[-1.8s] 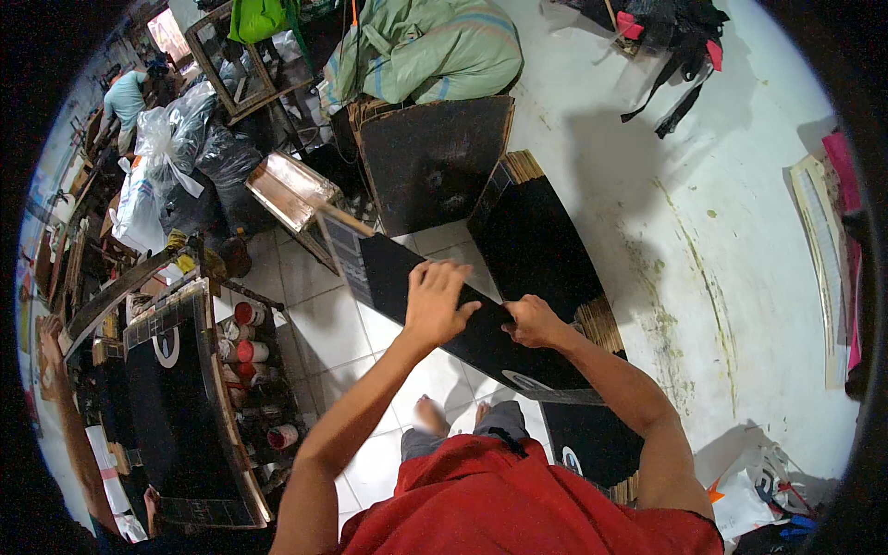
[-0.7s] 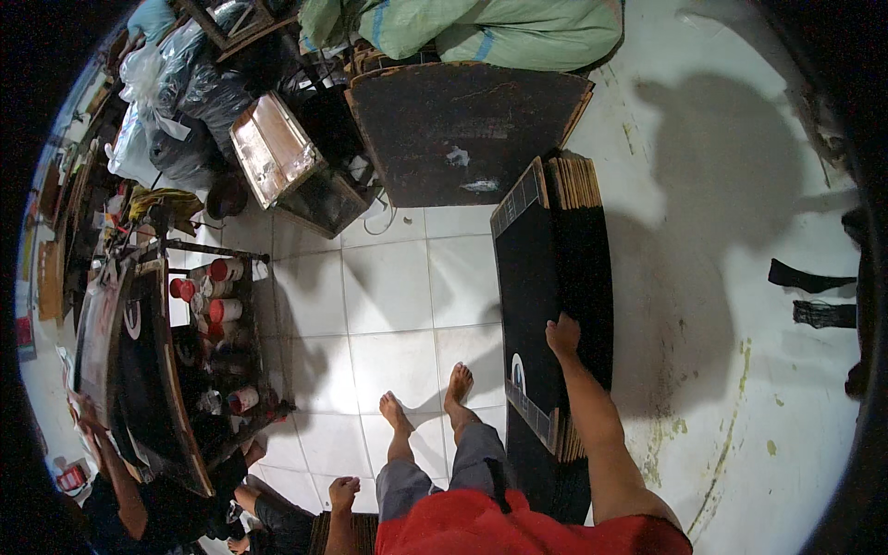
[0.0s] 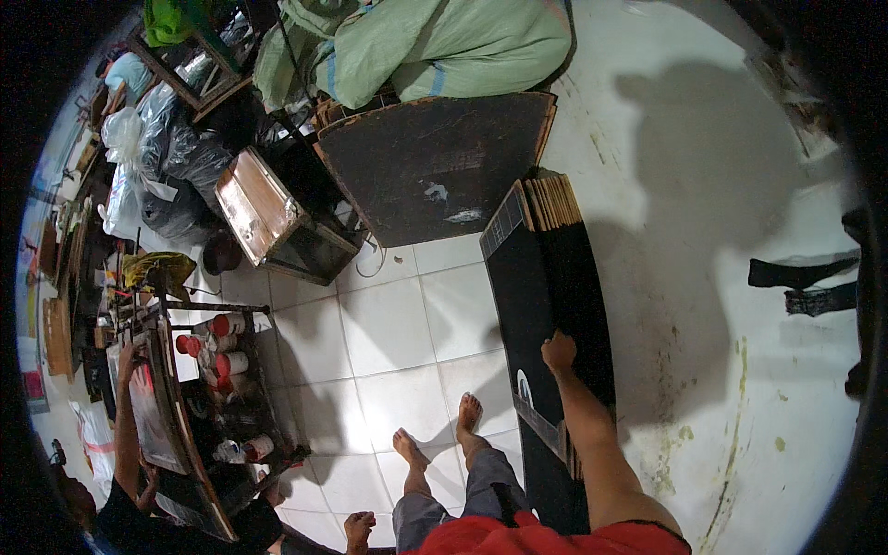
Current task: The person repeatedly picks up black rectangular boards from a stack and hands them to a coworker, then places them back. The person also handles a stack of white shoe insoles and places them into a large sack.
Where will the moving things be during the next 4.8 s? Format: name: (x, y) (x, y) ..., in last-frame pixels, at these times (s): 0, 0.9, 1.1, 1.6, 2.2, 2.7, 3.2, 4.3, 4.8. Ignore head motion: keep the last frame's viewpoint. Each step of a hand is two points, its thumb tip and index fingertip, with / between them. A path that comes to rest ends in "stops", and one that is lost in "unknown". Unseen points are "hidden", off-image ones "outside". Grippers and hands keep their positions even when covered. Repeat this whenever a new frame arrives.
black board with cartoon print: (530, 319) (525, 338) stops
black board with cartoon print: (178, 441) (178, 441) (178, 441) (178, 441) (178, 441) (178, 441) (167, 438) (277, 485) (293, 406)
left hand: (372, 513)/(370, 515) (326, 483)/(328, 482) (330, 502)/(334, 501) (365, 517)/(366, 514) (382, 538)/(381, 533) (292, 532)/(294, 531) (224, 534)/(227, 535) (186, 540)/(178, 530) (79, 499)/(83, 482)
right hand: (548, 342)/(557, 336) (488, 524)/(493, 523) (489, 518)/(495, 518) (498, 486)/(502, 485) (505, 487)/(507, 491) (489, 483)/(492, 481) (276, 482)/(278, 476) outside outside

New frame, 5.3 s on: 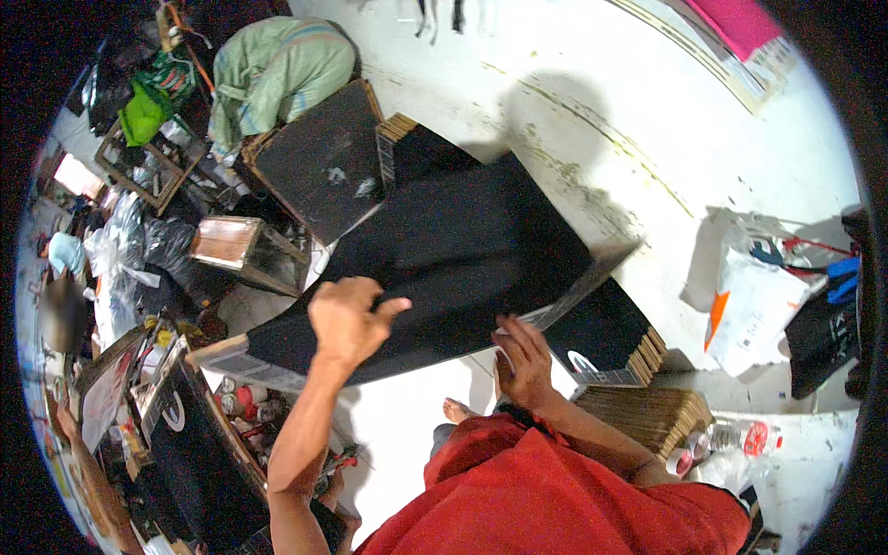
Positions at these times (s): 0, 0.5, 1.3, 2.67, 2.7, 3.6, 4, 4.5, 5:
black board with cartoon print: (430, 277) (469, 332) (542, 323) (550, 324) (549, 325) (549, 323) (546, 325) (542, 318) (538, 285)
left hand: (402, 298)/(373, 295) (479, 320)/(476, 305) (453, 476)/(446, 481) (435, 403)/(431, 408) (430, 400)/(426, 405) (376, 359)/(372, 362) (399, 402)/(400, 409) (418, 342)/(415, 345) (455, 458)/(459, 460)
right hand: (504, 351)/(499, 334) (500, 333)/(500, 324) (564, 332)/(565, 328) (578, 320)/(581, 319) (578, 320)/(581, 319) (576, 316)/(578, 316) (576, 320)/(581, 313) (564, 324)/(567, 321) (528, 305)/(531, 305)

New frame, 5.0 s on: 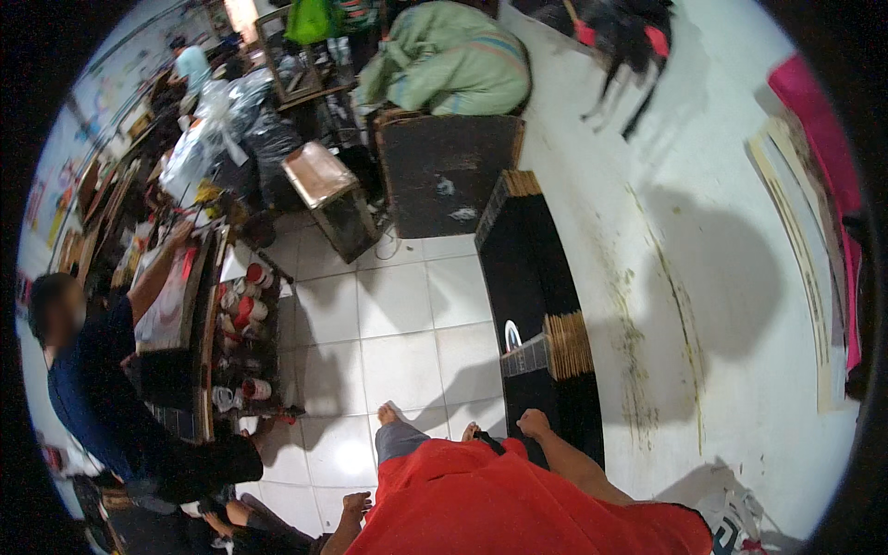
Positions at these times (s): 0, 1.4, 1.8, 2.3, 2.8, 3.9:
black board with cartoon print: (173, 354) (155, 332) (190, 323) (310, 258) (334, 223) (402, 251)
left hand: (368, 489)/(370, 494) (182, 436)/(182, 439) (172, 447)/(176, 452) (185, 243)/(170, 242) (212, 152)/(204, 160) (416, 229)/(412, 200)
right hand: (520, 422)/(523, 423) (195, 332)/(198, 335) (245, 331)/(247, 323) (423, 367)/(416, 339) (440, 377)/(432, 342) (442, 268)/(450, 260)

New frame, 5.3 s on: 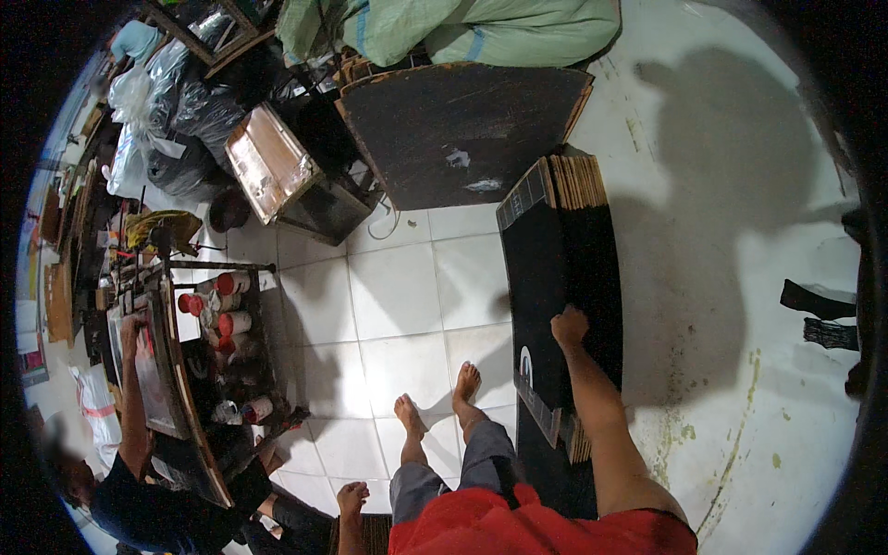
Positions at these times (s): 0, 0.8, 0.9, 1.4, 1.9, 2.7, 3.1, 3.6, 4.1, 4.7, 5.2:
black board with cartoon print: (178, 402) (178, 402) (178, 402) (178, 402) (178, 402) (178, 402) (160, 405) (157, 425) (265, 474) (304, 449) outside
left hand: (364, 484)/(363, 484) (365, 487)/(364, 488) (365, 486)/(365, 487) (338, 450)/(339, 450) (332, 475)/(336, 473) (249, 499)/(251, 500) (219, 502)/(223, 502) (222, 519)/(231, 526) (198, 524)/(194, 517) unknown
right hand: (560, 318)/(568, 313) (560, 316)/(566, 311) (560, 316)/(568, 310) (513, 434)/(525, 429) (495, 504)/(498, 505) (491, 467)/(495, 468) (247, 446)/(252, 439) (185, 432)/(181, 422) outside (437, 550)/(433, 537) outside

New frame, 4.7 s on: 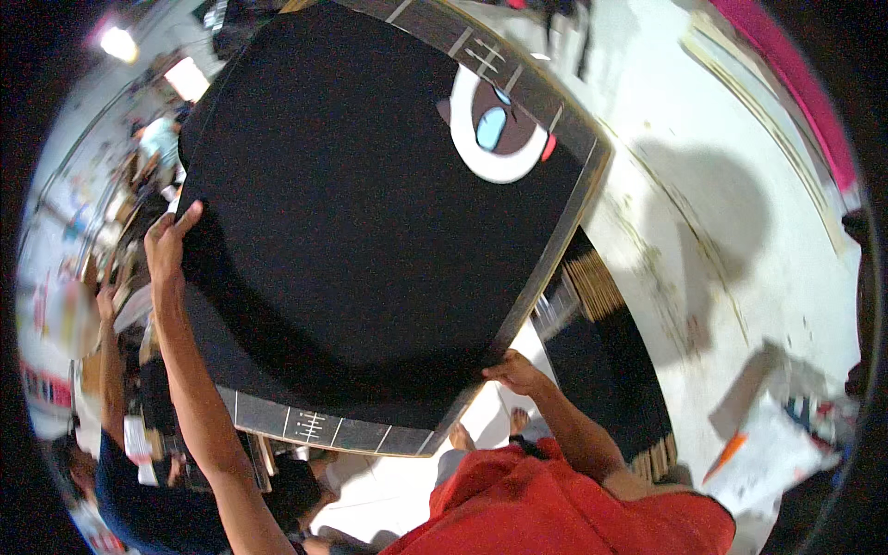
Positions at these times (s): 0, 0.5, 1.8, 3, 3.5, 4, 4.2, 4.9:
black board with cartoon print: (368, 229) (492, 359) (586, 367) (593, 373) (565, 368) stops
left hand: (200, 202)/(194, 213) (479, 370)/(464, 355) (444, 485)/(432, 481) (444, 479)/(433, 477) (455, 477)/(452, 484) (424, 470)/(430, 476) (478, 482)/(487, 484) (444, 453)/(446, 454)
right hand: (489, 372)/(480, 359) (520, 398)/(520, 373) (591, 403)/(593, 401) (604, 384)/(613, 381) (558, 408)/(566, 401) (521, 351)/(526, 353) (512, 341)/(514, 341) (552, 356)/(556, 355)

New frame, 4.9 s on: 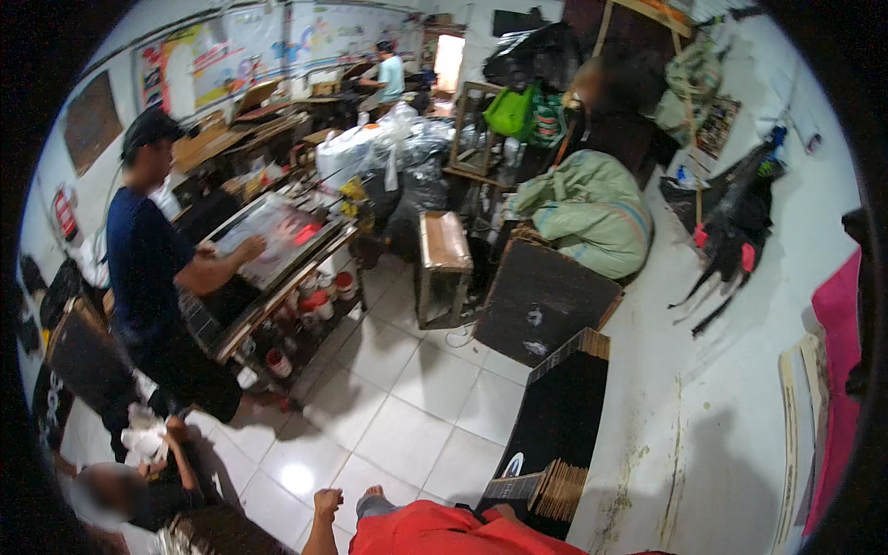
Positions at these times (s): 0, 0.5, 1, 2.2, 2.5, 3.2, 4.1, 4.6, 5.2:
stack of white insoles: (144, 436) (144, 436) (144, 436) (186, 436) (183, 439) (325, 397) (511, 281) (520, 216) (507, 210)
left hand: (339, 491)/(340, 494) (350, 552)/outside (290, 553)/outside (211, 470)/(209, 464) (204, 475)/(198, 464) (289, 426)/(302, 416) (469, 289)/(477, 303) (489, 233)/(495, 245) (482, 230)/(485, 238)
right hand: (483, 512)/(487, 514) (432, 479)/(438, 481) (213, 462)/(218, 446) (217, 423)/(216, 418) (224, 422)/(223, 416) (385, 415)/(378, 400) unknown

